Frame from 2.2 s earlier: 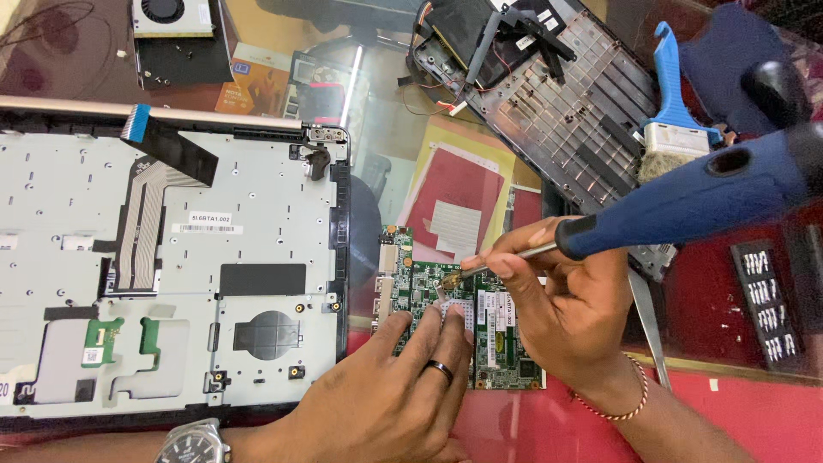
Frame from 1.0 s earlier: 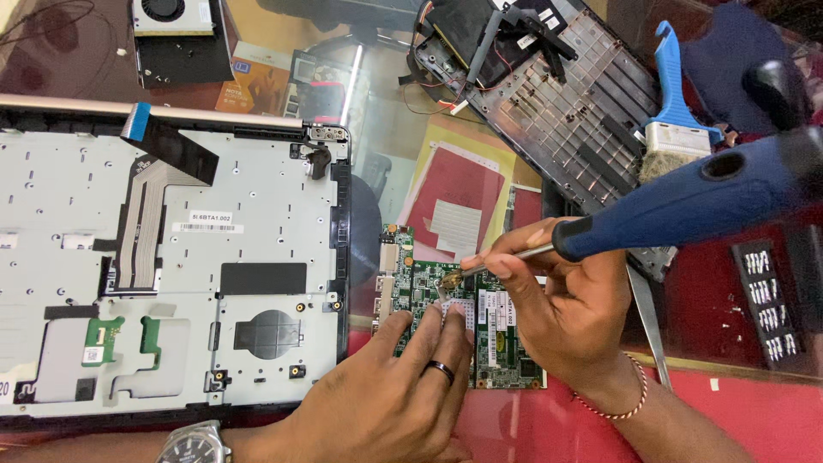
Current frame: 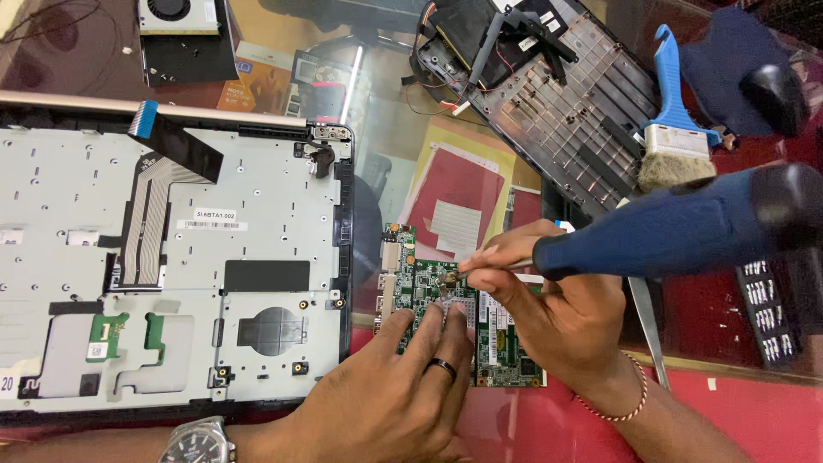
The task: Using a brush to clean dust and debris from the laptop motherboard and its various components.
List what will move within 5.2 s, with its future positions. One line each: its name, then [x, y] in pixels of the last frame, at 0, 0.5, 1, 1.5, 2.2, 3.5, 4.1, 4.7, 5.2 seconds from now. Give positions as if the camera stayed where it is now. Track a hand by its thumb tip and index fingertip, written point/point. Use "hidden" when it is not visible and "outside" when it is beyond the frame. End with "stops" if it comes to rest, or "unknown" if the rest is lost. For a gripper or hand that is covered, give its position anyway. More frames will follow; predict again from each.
blue-handled screwdriver: [633, 239] [634, 237] [631, 251] [633, 258] [623, 220] [690, 190] [728, 222] [720, 246] [713, 241]
left hand: [489, 435]/[469, 328] [477, 416]/[469, 328] [488, 441]/[466, 326] [486, 441]/[467, 328] [494, 442]/[465, 322] [487, 329]/[485, 302] [474, 315]/[464, 322] [456, 311]/[451, 305] [454, 308]/[455, 298]
right hand: [477, 275]/[485, 264] [479, 273]/[490, 263] [473, 284]/[489, 272] [484, 283]/[477, 256] [480, 263]/[471, 254] [609, 222]/[581, 222] [619, 258]/[592, 241] [590, 280]/[567, 261] [582, 280]/[557, 266]

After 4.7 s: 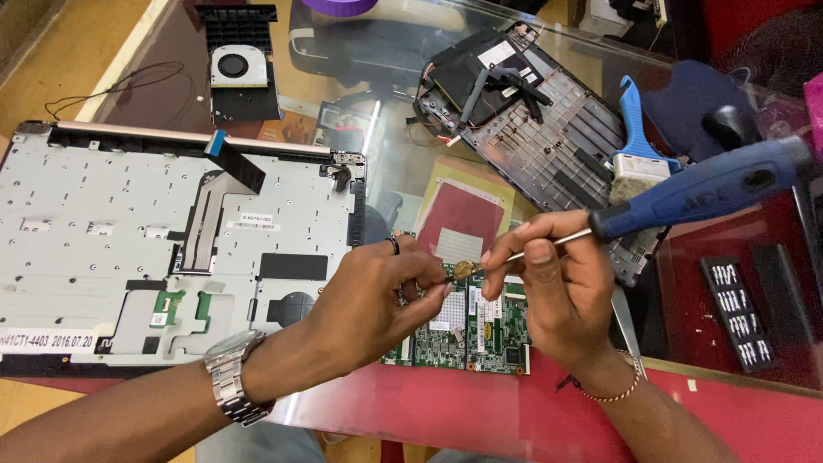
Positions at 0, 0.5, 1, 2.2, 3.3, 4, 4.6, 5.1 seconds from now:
blue-handled screwdriver: [624, 219] [620, 217] [619, 251] [591, 228] [584, 212] [590, 210] [592, 204] [595, 200]
left hand: [445, 290]/[441, 286] [443, 289]/[445, 283] [435, 286]/[436, 280] [428, 279]/[418, 284] [429, 317]/[406, 304] [422, 325]/[430, 311] [417, 314]/[435, 296] [416, 319]/[425, 313]
right hand: [536, 248]/[524, 241] [531, 250]/[517, 245] [505, 270]/[495, 261] [454, 276]/[472, 246] [455, 273]/[475, 236] [458, 269]/[480, 231] [462, 264]/[485, 225] [464, 261]/[489, 222]

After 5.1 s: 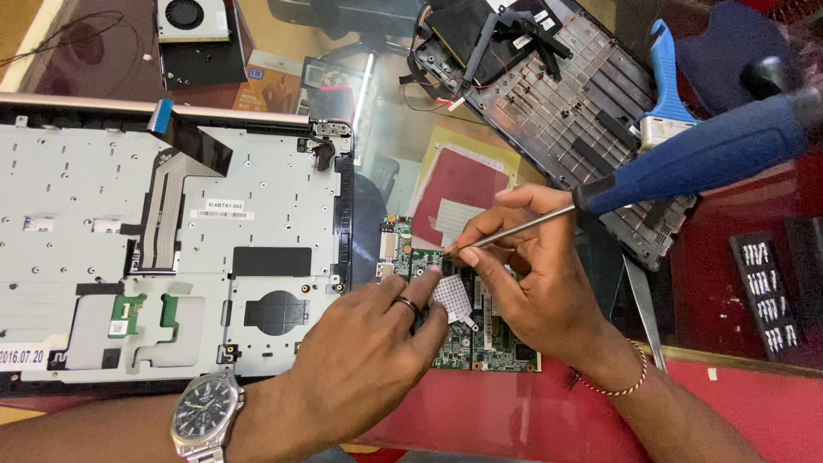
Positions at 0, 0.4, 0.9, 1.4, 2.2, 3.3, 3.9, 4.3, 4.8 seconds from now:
blue-handled screwdriver: [633, 183] [630, 182] [630, 183] [618, 184] [608, 186] [596, 184] [595, 184] [579, 197] [575, 223]
left hand: [414, 317]/[424, 311] [420, 323]/[430, 313] [418, 323]/[431, 310] [421, 323]/[436, 309] stops
right hand: [468, 254]/[499, 208] [466, 256]/[496, 208] [465, 257]/[496, 209] [462, 260]/[486, 210] [462, 261]/[484, 214] [458, 262]/[475, 214] [456, 265]/[474, 216] [452, 266]/[458, 223] [447, 273]/[453, 264]

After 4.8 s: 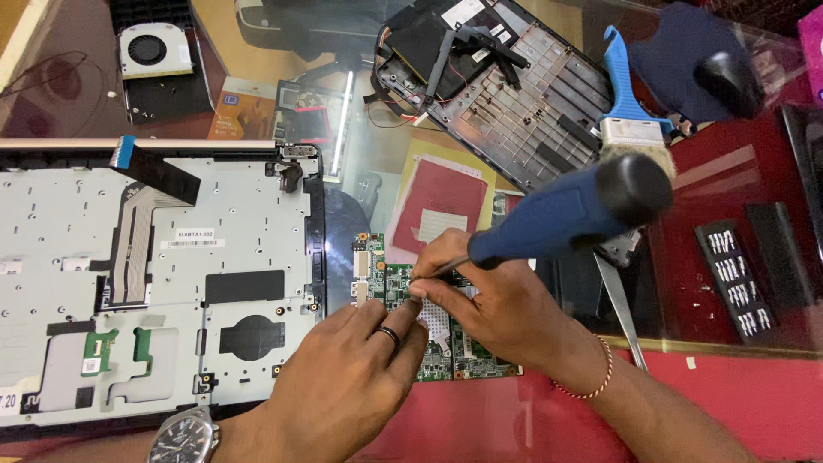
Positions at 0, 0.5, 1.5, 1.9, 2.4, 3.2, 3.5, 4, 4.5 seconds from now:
blue-handled screwdriver: [534, 228] [531, 228] [528, 192] [503, 194] [491, 185] [511, 197] [507, 232] [519, 233] [496, 190]
left hand: [399, 339]/[413, 321] [398, 335]/[411, 320] [480, 259]/[471, 259] [459, 255]/[394, 280] [437, 262]/[459, 190] [436, 261]/[453, 261] [451, 281]/[457, 270] [446, 288]/[449, 284] [427, 267]/[432, 263]
right hand: [416, 286]/[422, 277] [410, 287]/[418, 277] [415, 280]/[451, 293] [429, 278]/[441, 281] [426, 269]/[445, 263] [435, 272]/[419, 264] [422, 272]/[414, 261] [444, 276]/[441, 269] [450, 256]/[439, 250]

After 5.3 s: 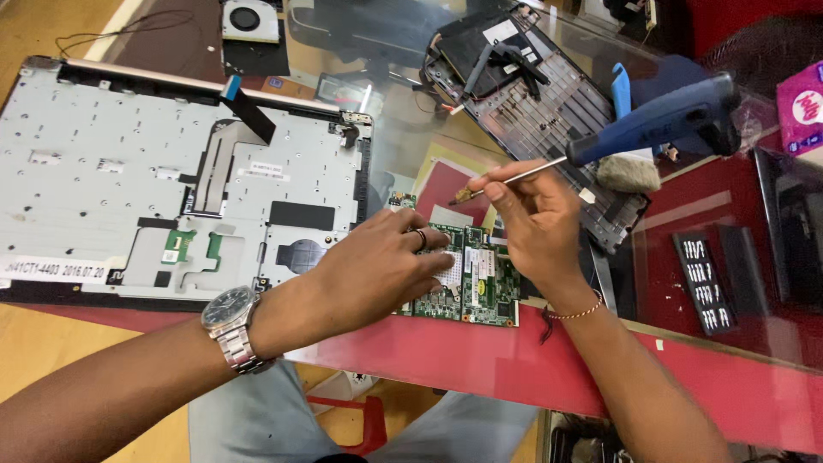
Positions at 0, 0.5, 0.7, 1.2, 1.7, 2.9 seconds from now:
blue-handled screwdriver: [594, 147] [605, 150] [625, 130] outside outside [600, 111]
left hand: [434, 282]/[446, 264] [438, 287]/[447, 270] [443, 303]/[450, 266] outside [180, 38]/[202, 52] outside
right hand: [489, 184]/[491, 176] [497, 182]/[502, 172] [513, 156]/[520, 151] [298, 26]/[301, 24] [272, 31]/[290, 14] [507, 125]/[526, 121]

